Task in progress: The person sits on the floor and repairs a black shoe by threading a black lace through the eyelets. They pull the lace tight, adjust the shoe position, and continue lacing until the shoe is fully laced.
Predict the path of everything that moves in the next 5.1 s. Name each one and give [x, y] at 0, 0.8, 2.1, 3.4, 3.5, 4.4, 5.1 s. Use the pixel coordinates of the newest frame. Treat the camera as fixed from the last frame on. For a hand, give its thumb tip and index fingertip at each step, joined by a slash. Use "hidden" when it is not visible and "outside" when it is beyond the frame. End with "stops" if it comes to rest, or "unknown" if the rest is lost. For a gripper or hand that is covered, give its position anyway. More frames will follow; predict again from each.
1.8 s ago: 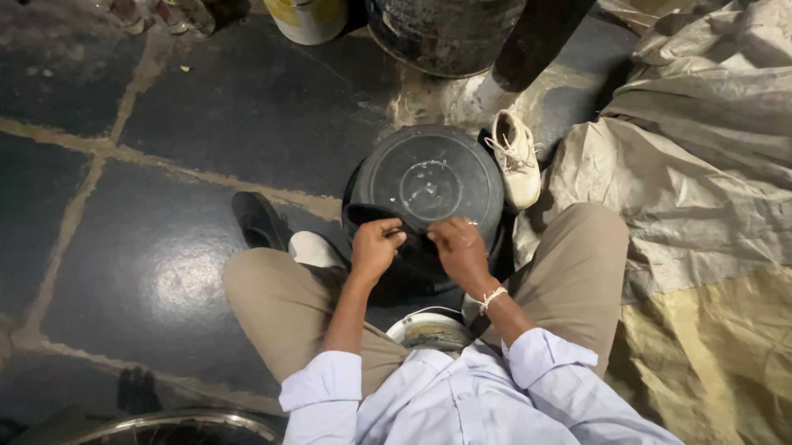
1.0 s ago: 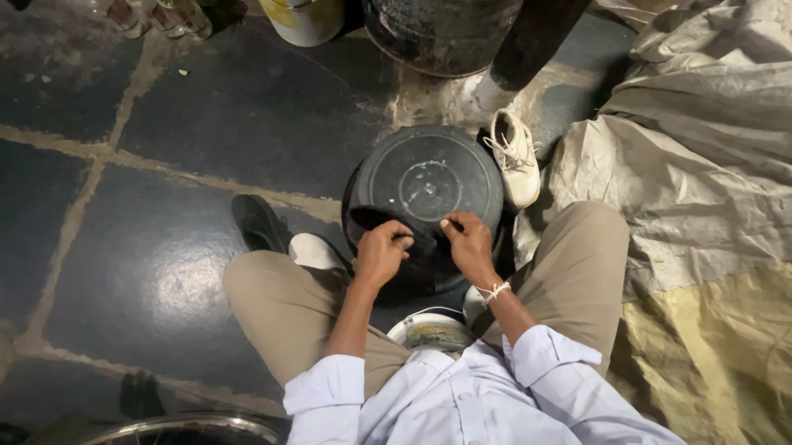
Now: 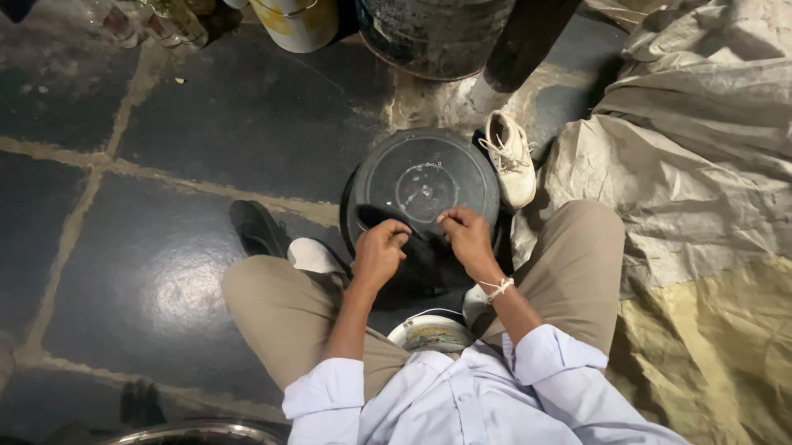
black leather shoe: [415, 244] [410, 237] [417, 215] [402, 208] [403, 210] [400, 217] [401, 225]
black shoelace: [431, 225] [455, 214] [418, 227] [414, 226] [413, 226] [416, 229] [418, 234]
left hand: [406, 237]/[409, 232] [397, 232]/[401, 226] [406, 228]/[410, 227] [392, 225]/[390, 228] [393, 228]/[391, 232] [393, 232]/[389, 234] [401, 239]/[392, 234]
right hand: [441, 220]/[439, 221] [492, 197]/[490, 198] [459, 217]/[462, 219] [427, 235]/[428, 228] [421, 237]/[424, 233] [431, 230]/[432, 221] [436, 222]/[431, 226]

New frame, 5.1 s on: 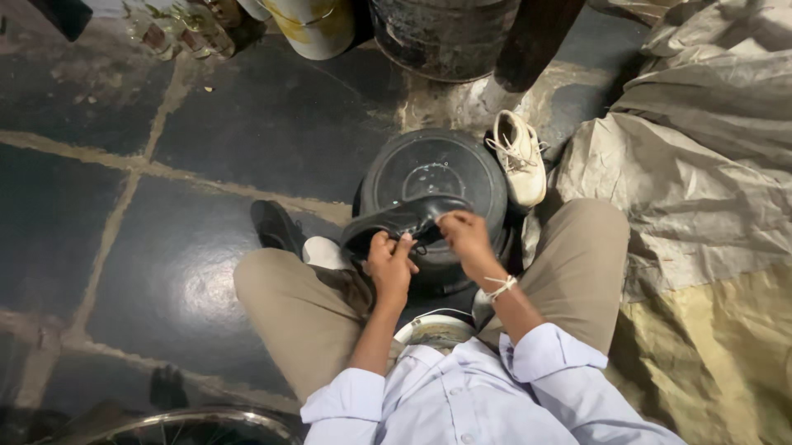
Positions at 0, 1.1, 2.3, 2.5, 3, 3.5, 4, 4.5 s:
black shoelace: [424, 231] [425, 228] [426, 230] [428, 231] [426, 232] [420, 233] [443, 221] [424, 227]
right hand: [442, 219]/[437, 223] [436, 223]/[438, 219] [437, 225]/[437, 221] [442, 222]/[440, 217] [442, 222]/[441, 219] [435, 233]/[431, 218] [468, 207]/[470, 203] [436, 232]/[433, 216]

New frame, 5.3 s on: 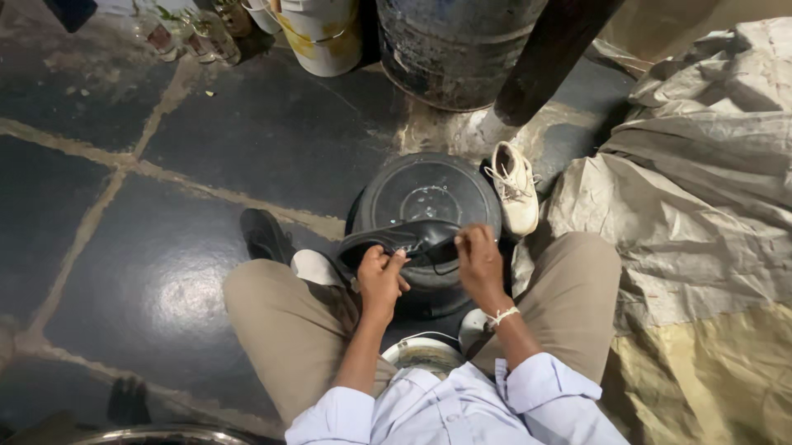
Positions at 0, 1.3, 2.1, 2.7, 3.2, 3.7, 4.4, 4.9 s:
black leather shoe: [401, 244] [410, 249] [403, 237] [419, 238] [421, 243] [415, 238] stops
black shoelace: [437, 251] [460, 235] [421, 254] [427, 247] [431, 251] [435, 246] [423, 244] [418, 246]
left hand: [402, 251]/[400, 252] [402, 252]/[394, 244] [393, 245]/[391, 246] [407, 252]/[386, 254] [401, 271]/[407, 242] [397, 251]/[397, 238] [399, 253]/[397, 238] [404, 254]/[401, 238]
right hand: [459, 238]/[462, 235] [488, 223]/[488, 218] [451, 239]/[454, 243] [464, 233]/[466, 231] [470, 231]/[472, 230] [453, 236]/[465, 229] [433, 253]/[435, 248] [426, 252]/[431, 240]

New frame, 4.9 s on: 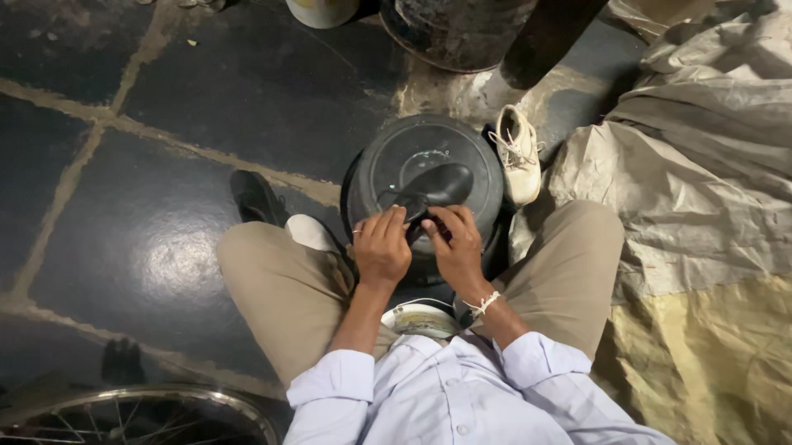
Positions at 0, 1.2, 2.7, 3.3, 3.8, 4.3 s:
black shoelace: [418, 216] [417, 217] [416, 213] [418, 210] [446, 208] [416, 210]
left hand: [404, 224]/[401, 208] [398, 225]/[396, 209] [392, 223]/[393, 208] [383, 222]/[382, 205] stops
right hand: [426, 223]/[432, 210] [425, 230]/[432, 215] [421, 232]/[424, 217] [429, 227]/[432, 212] [469, 205]/[469, 201] [431, 219]/[426, 213]

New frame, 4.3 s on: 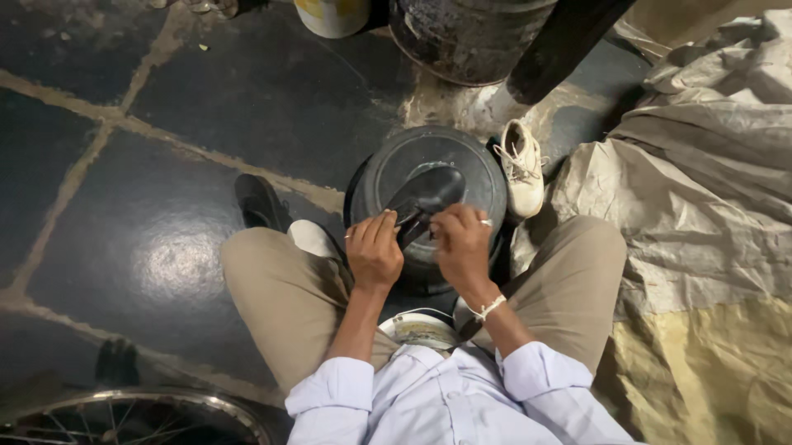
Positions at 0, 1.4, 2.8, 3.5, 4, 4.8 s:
black leather shoe: [411, 210] [411, 211] [411, 218] [412, 237] [408, 235] [406, 238]
black shoelace: [423, 216] [420, 222] [437, 225] [423, 238] stops
left hand: [392, 226]/[392, 212] [388, 224]/[388, 215] [386, 226]/[392, 217] [388, 230]/[395, 220] [407, 224]/[388, 199] [411, 226]/[408, 208]
right hand: [438, 226]/[433, 220] [428, 250]/[418, 229] [471, 226]/[472, 216] [460, 228]/[459, 226] [455, 231]/[458, 231] [424, 244]/[433, 234]

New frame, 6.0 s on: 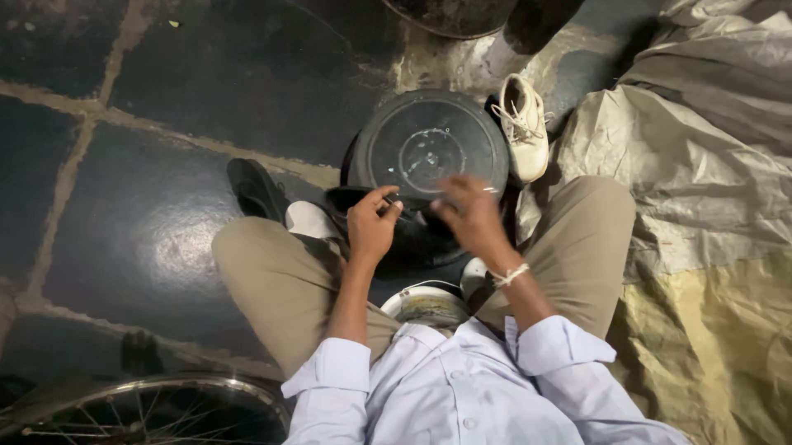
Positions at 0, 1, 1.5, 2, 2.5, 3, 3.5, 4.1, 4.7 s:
black leather shoe: [401, 219] [399, 215] [397, 211] [398, 215] [400, 218] [403, 216] [401, 210] [403, 197] [427, 179]
black shoelace: [422, 211] [464, 181] [469, 175] [416, 201] [412, 199] [425, 206] [422, 198] [419, 195] [431, 189]
left hand: [400, 203]/[396, 187] [395, 200]/[392, 185] [392, 196]/[389, 181] [400, 198]/[395, 184] [402, 202]/[396, 188] [403, 227]/[392, 167] [404, 223]/[396, 166] [404, 217]/[391, 172] [423, 220]/[419, 185]
right hand: [438, 206]/[442, 185] [498, 167]/[502, 165] [515, 146]/[522, 130] [424, 201]/[425, 194] [420, 199]/[423, 193] [429, 198]/[432, 198] [425, 192]/[434, 188] [435, 211]/[461, 161] [438, 203]/[462, 173]

